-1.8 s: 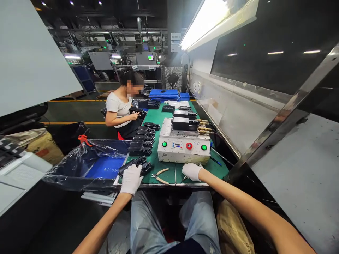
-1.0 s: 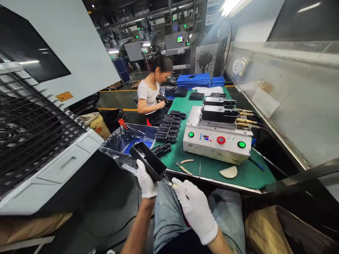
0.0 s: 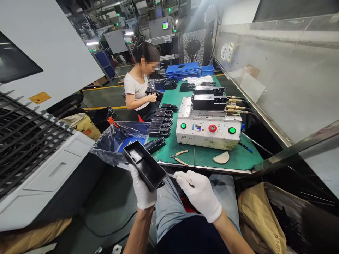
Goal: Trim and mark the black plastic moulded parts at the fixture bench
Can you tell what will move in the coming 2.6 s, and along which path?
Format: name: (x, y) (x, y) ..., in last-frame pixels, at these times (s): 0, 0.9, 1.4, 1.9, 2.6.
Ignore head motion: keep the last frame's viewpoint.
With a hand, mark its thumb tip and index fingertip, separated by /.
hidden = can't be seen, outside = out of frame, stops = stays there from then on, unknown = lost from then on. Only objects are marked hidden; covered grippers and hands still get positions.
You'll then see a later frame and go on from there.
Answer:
black plastic moulded housing: (145, 165) (160, 166) (170, 177) (173, 188) (173, 183)
trimming knife with pale handle: (179, 179) (185, 186) (190, 179) (198, 156) (180, 170)
left hand: (131, 165)/(142, 155) (152, 158)/(165, 159) (165, 165)/(177, 174) (168, 174)/(179, 177) (164, 176)/(166, 167)
right hand: (179, 176)/(175, 175) (185, 184)/(188, 188) (190, 177)/(193, 183) (196, 155)/(196, 162) (181, 168)/(174, 173)

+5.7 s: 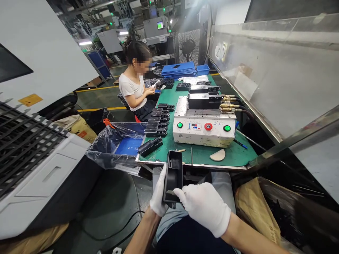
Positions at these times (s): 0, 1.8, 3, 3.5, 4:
black plastic moulded housing: (173, 176) (160, 150) stops
black plastic moulded housing: (150, 147) (118, 163) (154, 179) (163, 181) (171, 183)
trimming knife with pale handle: (176, 194) (157, 178) (175, 176) (187, 148) (173, 166)
left hand: (167, 165)/(179, 169) (104, 169)/(113, 155) (148, 167)/(159, 171) unknown
right hand: (182, 192)/(180, 195) (151, 179)/(152, 185) (172, 175)/(178, 179) (183, 146)/(187, 155) (172, 164)/(168, 171)

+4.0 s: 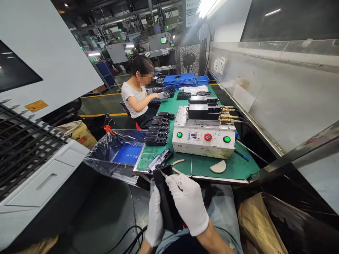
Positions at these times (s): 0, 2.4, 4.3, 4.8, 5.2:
black plastic moulded housing: (168, 198) (164, 192) hidden (184, 200) (192, 206)
trimming knife with pale handle: (171, 179) (170, 189) (198, 164) stops
blue marker pen: hidden hidden (240, 140) (256, 136) (224, 163)
left hand: (154, 187)/(161, 179) (155, 174)/(163, 170) unknown
right hand: (170, 177)/(166, 185) (166, 184)/(179, 194) (231, 143)/(238, 140) (251, 131)/(248, 137) (232, 150)/(223, 159)

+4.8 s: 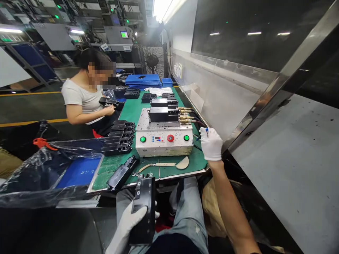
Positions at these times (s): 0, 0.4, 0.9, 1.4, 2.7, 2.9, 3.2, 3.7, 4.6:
black plastic moulded housing: (144, 210) (149, 214) (151, 215) (152, 216) (150, 211) (149, 211) (149, 209) (133, 185) (122, 180)
blue marker pen: (206, 133) (177, 163) (170, 166) (164, 173) (156, 194) (157, 198) (162, 202) (153, 241) (170, 232)
left hand: (149, 203)/(152, 201) (158, 213)/(156, 197) (155, 223)/(155, 201) (156, 223)/(156, 201) (156, 210)/(153, 196) (157, 209)/(153, 195) (156, 207)/(152, 195) (137, 178)/(137, 175) (104, 175)/(125, 169)
right hand: (201, 129)/(200, 134) (181, 151)/(177, 159) (175, 154)/(171, 161) (167, 162)/(164, 168) (151, 190)/(153, 193) (147, 196)/(148, 198) (153, 197)/(149, 199) (147, 233)/(137, 227) (162, 221)/(153, 218)

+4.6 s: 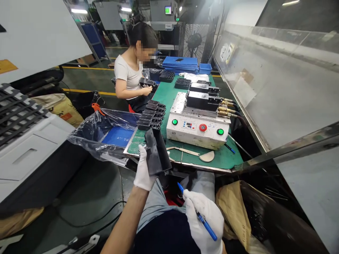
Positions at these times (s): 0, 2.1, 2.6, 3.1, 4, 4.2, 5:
black plastic moulded housing: (151, 147) (151, 147) (151, 147) (151, 147) (150, 147) (146, 149) (143, 149)
black plastic moulded housing: (157, 152) hidden hidden hidden (135, 133) stops
blue marker pen: (197, 212) (193, 155) (180, 152) (209, 166) (176, 185) (168, 190) (164, 198)
right hand: (189, 199)/(183, 193) (184, 150)/(180, 155) (174, 146)/(170, 152) (204, 160)/(198, 163) (172, 180)/(165, 175) (164, 185)/(158, 179) (161, 192)/(153, 187)

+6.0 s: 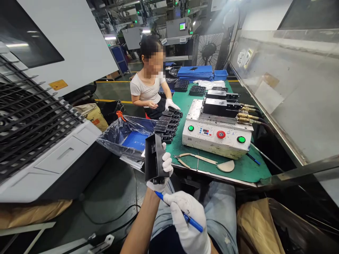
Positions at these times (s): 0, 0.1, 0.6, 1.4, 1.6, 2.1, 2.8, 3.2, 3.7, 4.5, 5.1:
black plastic moulded housing: (155, 159) (154, 159) (158, 187) (155, 197) (172, 200) (174, 203) (175, 198) (171, 196) (173, 191) (162, 142) hidden
blue marker pen: (179, 212) (183, 211) (205, 158) (203, 152) (211, 156) (214, 160) (199, 169) (200, 175) (193, 177) (257, 188) (256, 190)
left hand: (154, 147)/(165, 143) (155, 150)/(164, 146) (164, 168)/(172, 180) (168, 175)/(178, 193) (171, 182)/(181, 183) (179, 196)/(176, 174) (181, 199)/(180, 173) (181, 196)/(180, 172) (182, 191)/(182, 170) (157, 147)/(160, 136) (182, 134)/(179, 133)
right hand: (174, 204)/(165, 199) (177, 202)/(170, 198) (199, 150)/(192, 156) (196, 147)/(190, 151) (206, 150)/(198, 153) (203, 155)/(198, 161) (190, 164)/(186, 171) (188, 170)/(184, 176) (184, 173)/(182, 181) (250, 184)/(241, 181) (252, 185)/(244, 181)

